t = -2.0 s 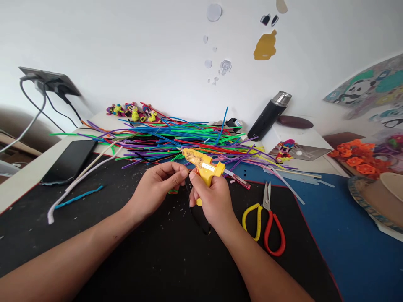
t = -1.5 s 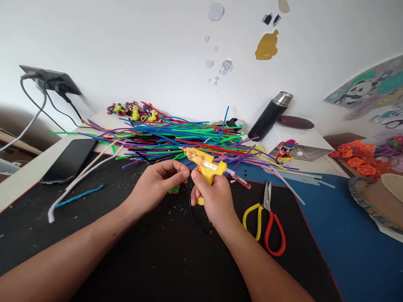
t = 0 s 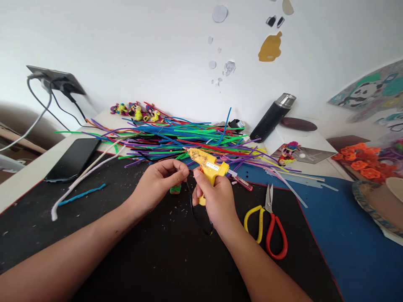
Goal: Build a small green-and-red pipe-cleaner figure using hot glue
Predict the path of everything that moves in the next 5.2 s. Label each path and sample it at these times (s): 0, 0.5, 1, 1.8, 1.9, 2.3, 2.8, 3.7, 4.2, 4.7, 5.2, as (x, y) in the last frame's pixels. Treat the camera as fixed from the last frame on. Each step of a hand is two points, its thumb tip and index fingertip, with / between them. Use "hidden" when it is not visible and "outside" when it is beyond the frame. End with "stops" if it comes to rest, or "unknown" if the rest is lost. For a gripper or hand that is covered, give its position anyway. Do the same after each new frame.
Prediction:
yellow hot glue gun: (208, 165) (209, 163) (201, 165) (205, 173) (209, 175) (211, 184) (206, 193) stops
left hand: (194, 171)/(186, 176) (180, 154)/(175, 161) (170, 161)/(164, 167) (170, 196)/(174, 195) (169, 197)/(173, 196) (166, 197)/(171, 196) stops
right hand: (191, 167)/(193, 177) (199, 162)/(198, 184) (191, 163)/(192, 182) (195, 174)/(199, 199) (198, 176)/(202, 200) (199, 186)/(201, 201) (196, 194)/(197, 201) stops

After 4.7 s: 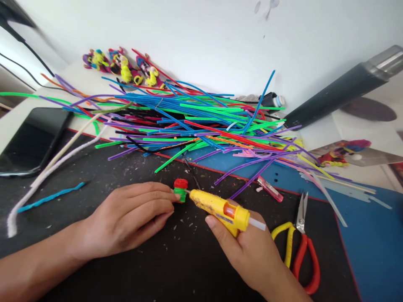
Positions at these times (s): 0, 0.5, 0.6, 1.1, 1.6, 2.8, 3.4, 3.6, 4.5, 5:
right hand: (209, 213)/(207, 216) (210, 212)/(209, 218) (210, 212)/(210, 218) (210, 213)/(211, 221) (208, 212)/(212, 221) (208, 213)/(209, 220) (209, 212)/(209, 220) (209, 212)/(210, 220) (210, 212)/(212, 223) (209, 212)/(209, 219)

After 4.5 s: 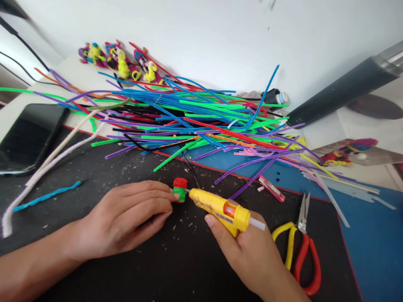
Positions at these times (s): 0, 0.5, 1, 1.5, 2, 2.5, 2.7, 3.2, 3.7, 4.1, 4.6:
yellow hot glue gun: (221, 210) (221, 210) (219, 206) (226, 199) (206, 198) (187, 205) stops
green-and-red pipe-cleaner figure: (179, 189) (179, 189) (179, 189) (179, 189) (179, 189) (179, 189) (179, 189) (174, 188) (166, 200) (161, 200) (157, 201)
left hand: (164, 211)/(172, 212) (165, 210)/(171, 211) (165, 209)/(172, 212) (165, 208)/(172, 214) (164, 208)/(168, 215) (164, 202)/(166, 205) (163, 202)/(166, 206) (159, 196)/(156, 197) (163, 214)/(154, 208) (163, 226)/(154, 217) (163, 222)/(156, 214)
right hand: (210, 213)/(212, 223) (210, 213)/(209, 220) (210, 212)/(208, 216) (218, 206)/(219, 202) (204, 213)/(213, 189) (175, 207)/(183, 177) (176, 203)/(182, 184) (170, 199)/(177, 185) (162, 206)/(172, 190) (158, 210)/(169, 192) (177, 210)/(172, 216)

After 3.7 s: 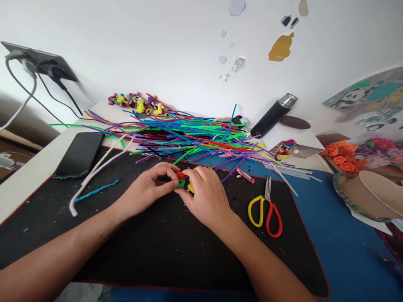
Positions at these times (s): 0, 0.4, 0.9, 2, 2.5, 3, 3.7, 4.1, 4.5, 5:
left hand: (182, 181)/(174, 185) (184, 184)/(176, 186) (184, 181)/(177, 186) (187, 185)/(180, 189) (185, 186)/(175, 176) (187, 190)/(184, 174) (188, 191)/(185, 176) stops
right hand: (176, 188)/(182, 178) (176, 188)/(181, 177) (188, 181)/(186, 186) (188, 185)/(188, 188) stops

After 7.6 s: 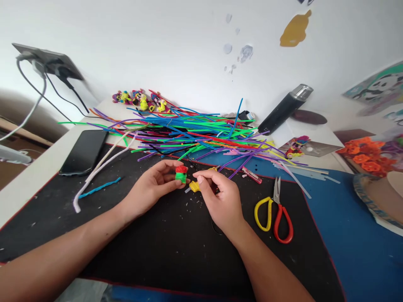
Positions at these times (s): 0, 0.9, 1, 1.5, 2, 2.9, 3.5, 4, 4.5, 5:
green-and-red pipe-cleaner figure: (181, 174) (181, 170) (181, 170) (181, 170) (181, 171) (181, 171) (181, 171) (181, 172) (184, 176) (187, 181)
left hand: (186, 182)/(183, 167) (185, 181)/(183, 163) (185, 180)/(183, 162) (184, 180)/(183, 162) (184, 180)/(183, 163) (185, 181)/(183, 164) (184, 181)/(183, 163) (184, 181)/(183, 163) (185, 185)/(186, 167) (188, 190)/(189, 170)

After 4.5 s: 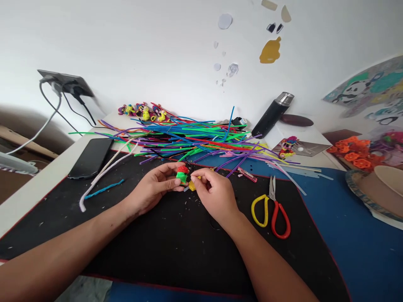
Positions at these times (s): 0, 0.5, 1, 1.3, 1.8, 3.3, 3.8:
left hand: (183, 181)/(184, 166) (185, 185)/(186, 169) (186, 186)/(188, 171) (186, 187)/(188, 172) (186, 188)/(189, 174) (183, 182)/(186, 169) (183, 182)/(186, 169)

